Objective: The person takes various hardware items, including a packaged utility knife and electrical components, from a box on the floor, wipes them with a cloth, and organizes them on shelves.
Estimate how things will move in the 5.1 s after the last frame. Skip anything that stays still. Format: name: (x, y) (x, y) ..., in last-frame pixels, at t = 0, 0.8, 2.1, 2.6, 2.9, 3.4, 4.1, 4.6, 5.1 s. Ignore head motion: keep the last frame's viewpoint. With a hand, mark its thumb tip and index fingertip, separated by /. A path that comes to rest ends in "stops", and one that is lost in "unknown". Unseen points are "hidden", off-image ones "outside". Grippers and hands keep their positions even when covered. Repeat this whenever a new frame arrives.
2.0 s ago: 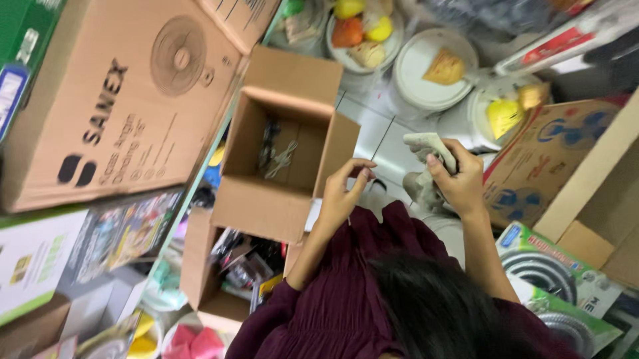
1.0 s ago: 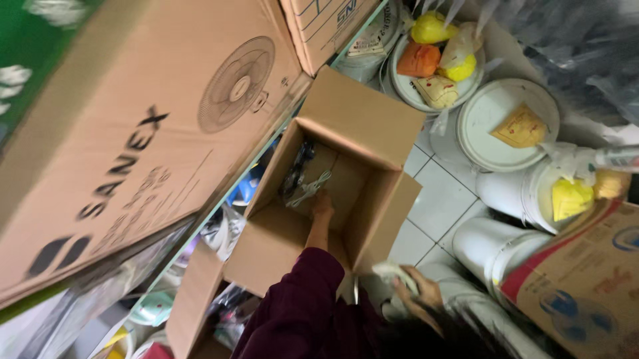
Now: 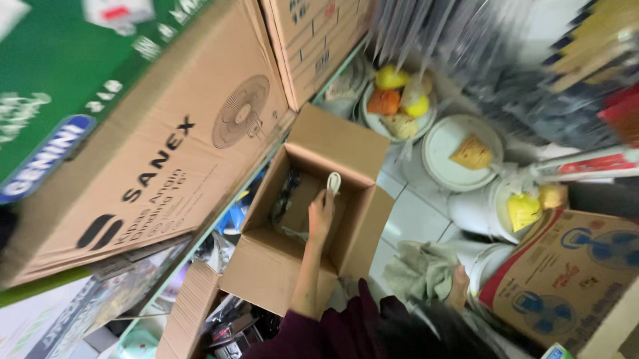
pale green cloth: (421, 269) (480, 298) (591, 334) (622, 294) outside (577, 292) (571, 301) (567, 299) outside
coiled white power cord: (332, 185) (491, 322) (600, 355) (632, 333) (627, 299) (630, 290) (626, 283) outside outside
left hand: (331, 191)/(336, 193) (461, 311)/(460, 298) (554, 314)/(548, 321) (585, 323)/(581, 308) (585, 288)/(587, 282) (617, 296)/(612, 286) (601, 275)/(594, 253) (619, 264)/(613, 242) (625, 222)/(624, 201)
right hand: (461, 257)/(436, 247) (511, 295)/(488, 278) outside/(606, 308) outside/(634, 313) outside (574, 290)/(562, 283) (584, 294)/(577, 286) (626, 286)/(589, 261) (638, 233)/outside

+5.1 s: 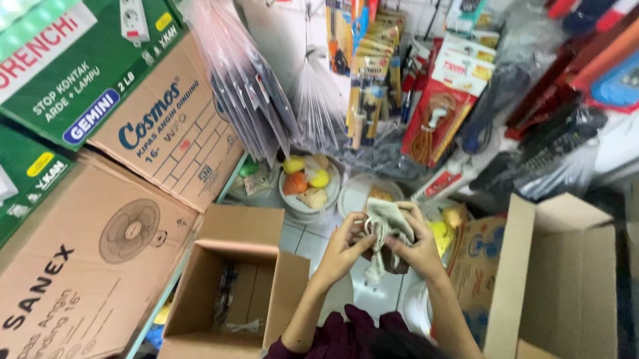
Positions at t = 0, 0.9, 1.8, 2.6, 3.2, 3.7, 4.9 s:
pale green cloth: (389, 224) outside outside outside outside (373, 70) (380, 324)
coiled white power cord: (376, 239) (327, 4) outside outside outside outside hidden
left hand: (373, 236)/(371, 222) (335, 7)/outside outside outside outside (300, 12)/outside (323, 349)/(330, 337)
right hand: (386, 240)/(387, 214) outside outside outside outside (377, 71)/(402, 59) (380, 321)/(391, 305)

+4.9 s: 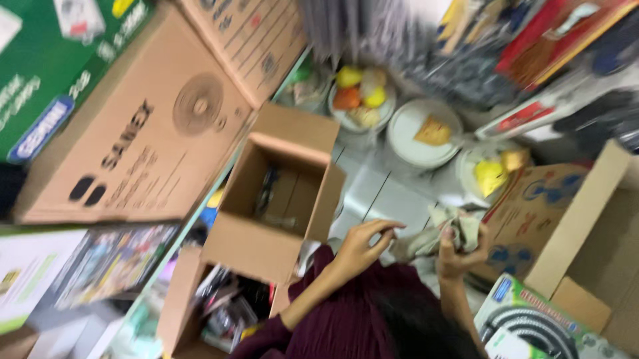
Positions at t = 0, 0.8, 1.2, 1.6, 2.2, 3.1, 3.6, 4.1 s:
pale green cloth: (447, 231) (352, 240) (385, 223) (390, 220) (383, 199) (427, 198) (489, 199) (471, 194)
coiled white power cord: (280, 220) (280, 220) (280, 220) (287, 216) (327, 180) (374, 175) (446, 202) (457, 225)
left hand: (392, 233)/(401, 225) (299, 210)/(298, 210) (301, 207)/(297, 208) (302, 200)/(297, 201) (309, 165)/(311, 162) (370, 185)/(378, 186) (452, 211)/(456, 209) (479, 232)/(477, 242)
right hand: (449, 228)/(464, 218) (356, 234)/(364, 224) (383, 218)/(394, 208) (386, 219)/(395, 210) (402, 196)/(403, 178) (453, 200)/(437, 183) (488, 192)/(487, 181) (484, 196)/(471, 198)

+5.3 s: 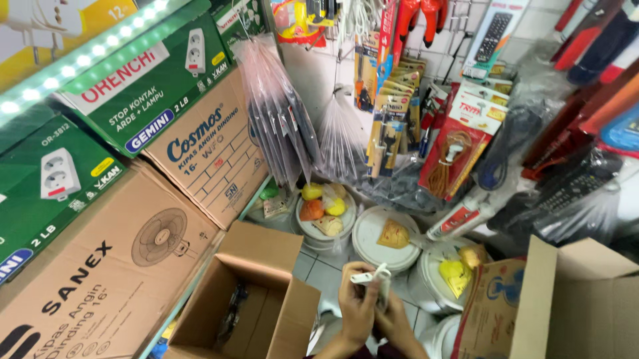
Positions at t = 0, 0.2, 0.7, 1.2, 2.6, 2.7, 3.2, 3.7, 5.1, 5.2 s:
pale green cloth: (383, 294) (377, 263) (357, 150) (358, 55) (361, 65) (362, 63) (436, 160) (426, 263) hidden hidden
coiled white power cord: (375, 279) (365, 242) (333, 103) (339, 13) outside outside (344, 3) hidden hidden hidden
left hand: (376, 277)/(371, 276) (366, 243)/(363, 240) (337, 109)/(331, 111) (349, 12)/(341, 11) outside (348, 3)/outside (315, 120)/(303, 108) (342, 275)/(344, 268) (241, 334)/(234, 341) (242, 335)/(235, 341)
right hand: (373, 298)/(372, 287) (366, 269)/(364, 272) (359, 153)/(364, 139) (346, 56)/(361, 46) (355, 61)/(363, 40) (357, 62)/(366, 40) (442, 156)/(453, 149) (425, 257)/(429, 249) outside/(329, 355) (325, 357)/(331, 354)

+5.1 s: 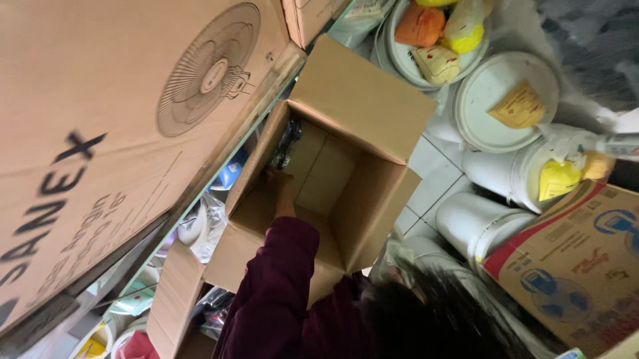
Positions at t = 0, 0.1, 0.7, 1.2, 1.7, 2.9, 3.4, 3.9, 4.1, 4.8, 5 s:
pale green cloth: hidden hidden (400, 247) (444, 258) (414, 321) outside outside outside outside outside (529, 348)
black cable with blue plugs in clear bag: (286, 146) (286, 146) (305, 136) (328, 170) (463, 327) outside outside outside outside outside outside
left hand: (288, 171)/(278, 174) (288, 171)/(278, 174) (321, 163)/(311, 162) (319, 185)/(312, 176) (403, 335)/(416, 327) outside outside outside outside outside outside
right hand: (395, 251)/(399, 245) (395, 247)/(400, 242) (399, 232)/(404, 225) (458, 268)/(464, 245) (410, 354)/(429, 303) outside outside outside outside outside/(543, 336) (568, 357)/(545, 329)

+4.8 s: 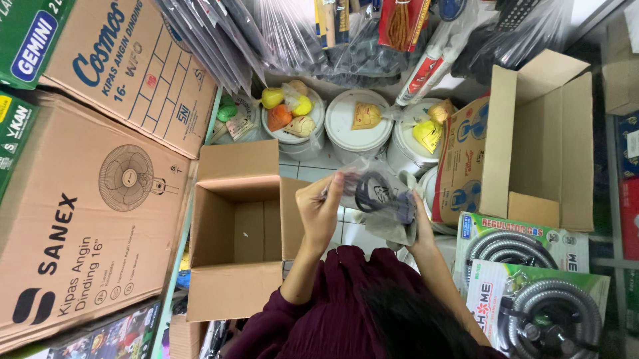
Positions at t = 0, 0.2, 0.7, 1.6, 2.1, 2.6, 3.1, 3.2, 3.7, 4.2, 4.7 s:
pale green cloth: (397, 214) (402, 207) (378, 178) (453, 185) (461, 213) (389, 206) (386, 209) (384, 212) (382, 212) (381, 209) (391, 194)
black cable with blue plugs in clear bag: (373, 192) (366, 194) (377, 201) (434, 199) (353, 197) (371, 205) (374, 210) (377, 217) (345, 210) (365, 215) (368, 208)
left hand: (341, 175)/(349, 170) (338, 174)/(351, 172) (362, 185)/(366, 170) (340, 179)/(379, 184) (359, 194)/(355, 178) (373, 204)/(370, 186) (371, 198)/(375, 193) (375, 202)/(380, 199) (315, 184)/(334, 188) (349, 195)/(363, 197) (361, 190)/(361, 197)
right hand: (416, 193)/(397, 193) (416, 192)/(403, 190) (388, 199)/(393, 175) (527, 214)/(501, 192) (520, 214)/(480, 195) (377, 229)/(382, 198) (361, 224)/(368, 208) (362, 220)/(364, 208) (379, 220)/(382, 216) (375, 226)/(373, 202) (393, 209)/(389, 187)

